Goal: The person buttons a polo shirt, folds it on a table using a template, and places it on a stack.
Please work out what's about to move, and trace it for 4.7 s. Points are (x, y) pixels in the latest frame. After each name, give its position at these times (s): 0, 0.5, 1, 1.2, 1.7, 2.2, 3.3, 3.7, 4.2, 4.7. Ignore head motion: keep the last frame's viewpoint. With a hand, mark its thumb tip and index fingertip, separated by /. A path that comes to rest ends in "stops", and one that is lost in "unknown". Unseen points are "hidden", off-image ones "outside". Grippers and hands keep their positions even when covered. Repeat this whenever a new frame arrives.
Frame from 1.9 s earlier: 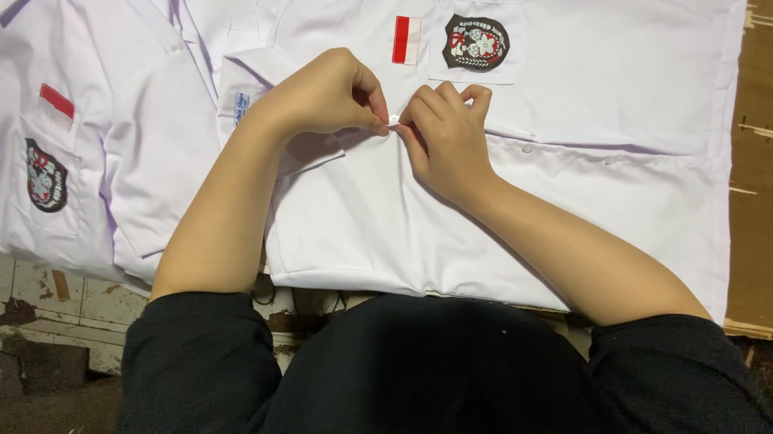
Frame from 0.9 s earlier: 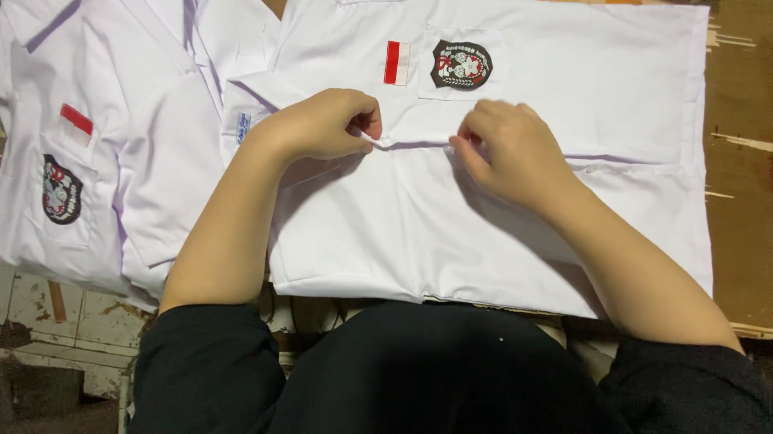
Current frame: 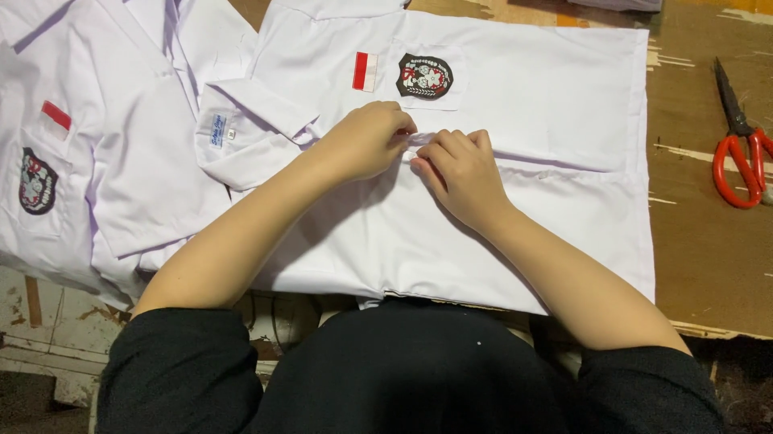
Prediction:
white short-sleeved uniform shirt with badge: (429, 157) (429, 155) (432, 154) (432, 153) (434, 154) (433, 152) (433, 152) (432, 154) (420, 154) (406, 154)
left hand: (402, 149)/(406, 139) (409, 132)/(416, 124) (408, 131)/(416, 126) (410, 130)/(418, 124) (410, 131)/(416, 126) (415, 137)/(421, 131) (417, 155)/(418, 144) (415, 158)/(414, 153) (414, 154)/(416, 146) (399, 155)/(398, 153)
right hand: (414, 159)/(422, 160) (415, 167)/(412, 154) (417, 170)/(408, 162) (415, 169)/(411, 156) (423, 170)/(420, 160) (422, 150)/(421, 147) (426, 151)/(430, 147) (427, 150)/(425, 149) (438, 159)/(451, 148) (516, 170)/(514, 160)

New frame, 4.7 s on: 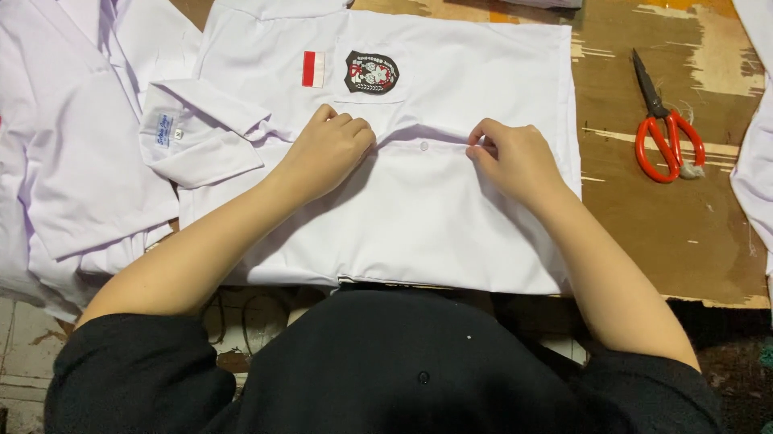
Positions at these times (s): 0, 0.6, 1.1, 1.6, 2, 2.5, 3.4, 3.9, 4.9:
white short-sleeved uniform shirt with badge: (372, 145) (369, 142) (367, 142) (369, 142) (369, 141) (371, 138) (369, 138) (365, 132) (356, 132)
left hand: (365, 146)/(364, 144) (405, 128)/(409, 122) (415, 128)/(422, 127) (414, 127)/(420, 125) (416, 134)/(421, 131) (418, 143)/(423, 133) (413, 138)/(415, 134) (433, 132)/(426, 111) (478, 123)/(482, 121)
right hand: (475, 155)/(473, 146) (430, 148)/(426, 138) (420, 161)/(414, 147) (425, 148)/(421, 142) (425, 145)/(423, 144) (428, 145)/(428, 139) (442, 138)/(455, 121) (490, 163)/(493, 134) (484, 153)/(477, 140)

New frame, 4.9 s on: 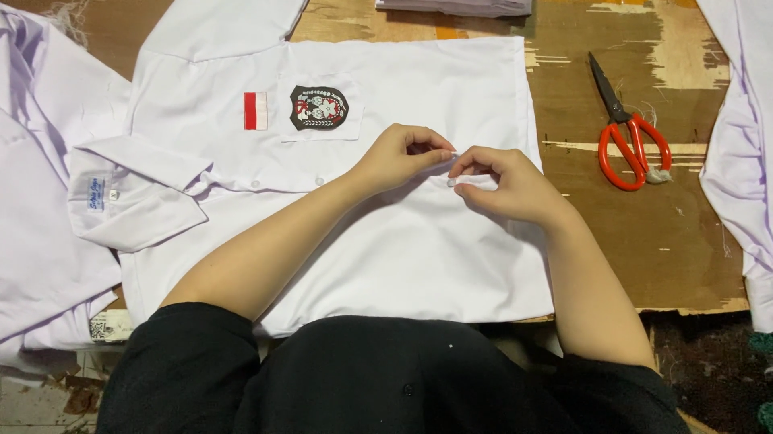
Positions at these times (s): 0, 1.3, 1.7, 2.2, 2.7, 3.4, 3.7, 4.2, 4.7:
left hand: (452, 157)/(456, 154) (446, 165)/(451, 161) (448, 176)/(452, 170) (438, 182)/(438, 175) (440, 180)/(441, 173) (447, 169)/(446, 172) (452, 175)/(452, 165) (454, 189)/(470, 156) (250, 131)/(211, 85)
right hand: (460, 190)/(452, 178) (452, 174)/(451, 170) (457, 175)/(456, 160) (452, 174)/(452, 169) (463, 172)/(469, 143) (499, 187)/(533, 180) (496, 160)/(492, 146) (569, 162)/(547, 165) (518, 172)/(536, 154)

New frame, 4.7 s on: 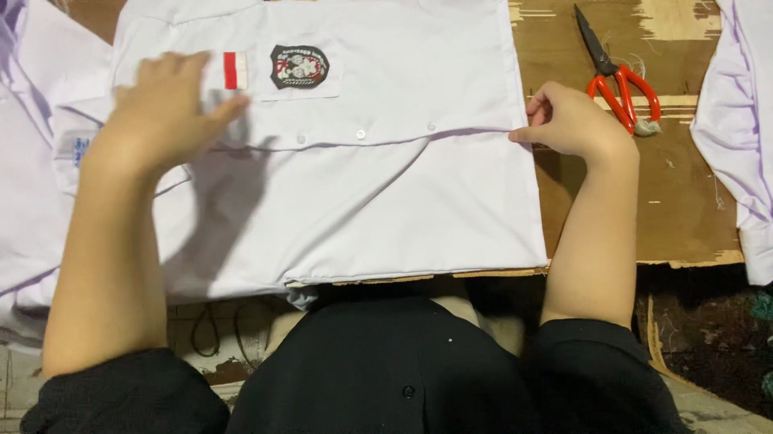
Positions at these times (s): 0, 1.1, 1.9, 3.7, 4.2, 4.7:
white short-sleeved uniform shirt with badge: (316, 135) (319, 122) (330, 120) (328, 184) (347, 134) (373, 111)
left hand: (245, 97)/(206, 54) (88, 198)/(52, 188) (195, 279)/(199, 266) (28, 320)/(49, 326) outside unknown
right hand: (513, 137)/(531, 119) (568, 178)/(581, 188) (576, 240)/(580, 247) (707, 279)/(686, 291) (741, 101)/(744, 123) (560, 26)/outside

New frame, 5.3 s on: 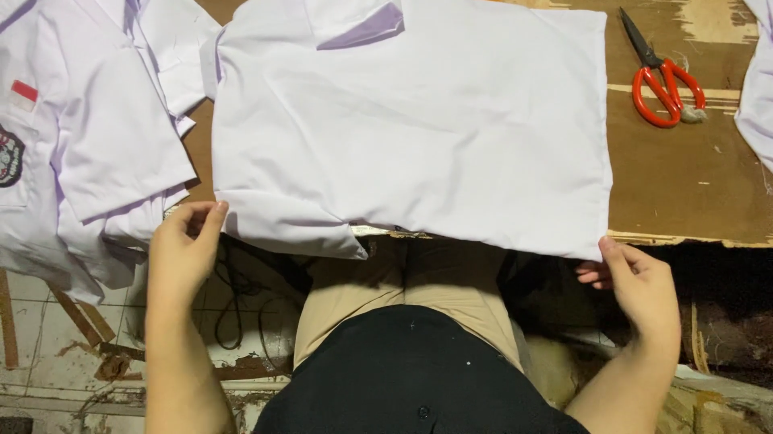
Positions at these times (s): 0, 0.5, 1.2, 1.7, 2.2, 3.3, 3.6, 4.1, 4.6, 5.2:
white short-sleeved uniform shirt with badge: (405, 121) (399, 118) (406, 114) (399, 112) (397, 122) (393, 123) (394, 124) (394, 125) (392, 139) (393, 143)
left hand: (219, 206)/(219, 215) (211, 202)/(212, 208) (211, 201)/(209, 225) (198, 179)/(198, 198) (206, 203)/(203, 216) (256, 272)/(267, 273) (287, 306)/(284, 294) (249, 182)/(257, 190) (268, 94)/(276, 89) outside
right hand: (604, 240)/(589, 257) (608, 235)/(601, 242) (608, 237)/(594, 251) (607, 238)/(592, 255) (610, 244)/(602, 253) (628, 249)/(613, 262) (614, 261)/(604, 268) (613, 120)/(580, 133) outside (592, 16)/(591, 12)

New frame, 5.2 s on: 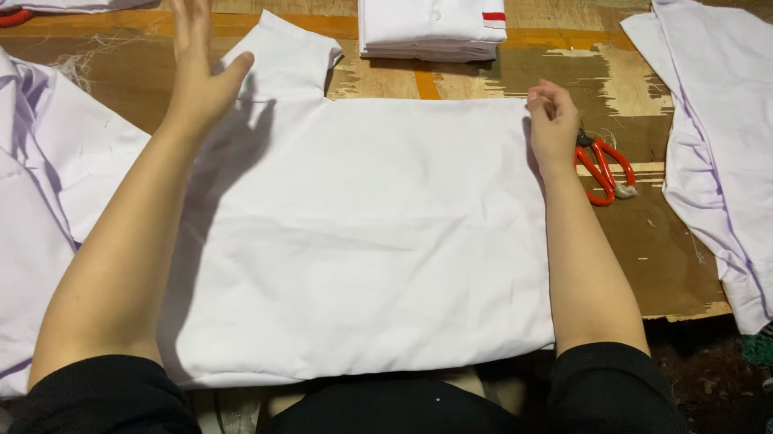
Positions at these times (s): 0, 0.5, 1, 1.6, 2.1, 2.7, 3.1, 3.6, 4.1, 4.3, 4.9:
left hand: (246, 58)/outside (238, 104)/(210, 77) (216, 96)/(208, 85) (216, 96)/(210, 88) (216, 95)/(210, 88) (187, 126)/(175, 148) (191, 125)/(187, 135) (195, 150)/(169, 130) (215, 202)/(206, 170) (197, 247)/(180, 215) (193, 384)/(172, 373)
right hand: (533, 93)/(532, 88) (477, 124)/(479, 124) (516, 104)/(522, 77) (502, 113)/(515, 92) (533, 108)/(572, 92) (548, 110)/(551, 112) (553, 105)/(556, 109) (541, 103)/(552, 93) (499, 195)/(507, 162) (557, 230)/(582, 194) (433, 296)/(438, 302)

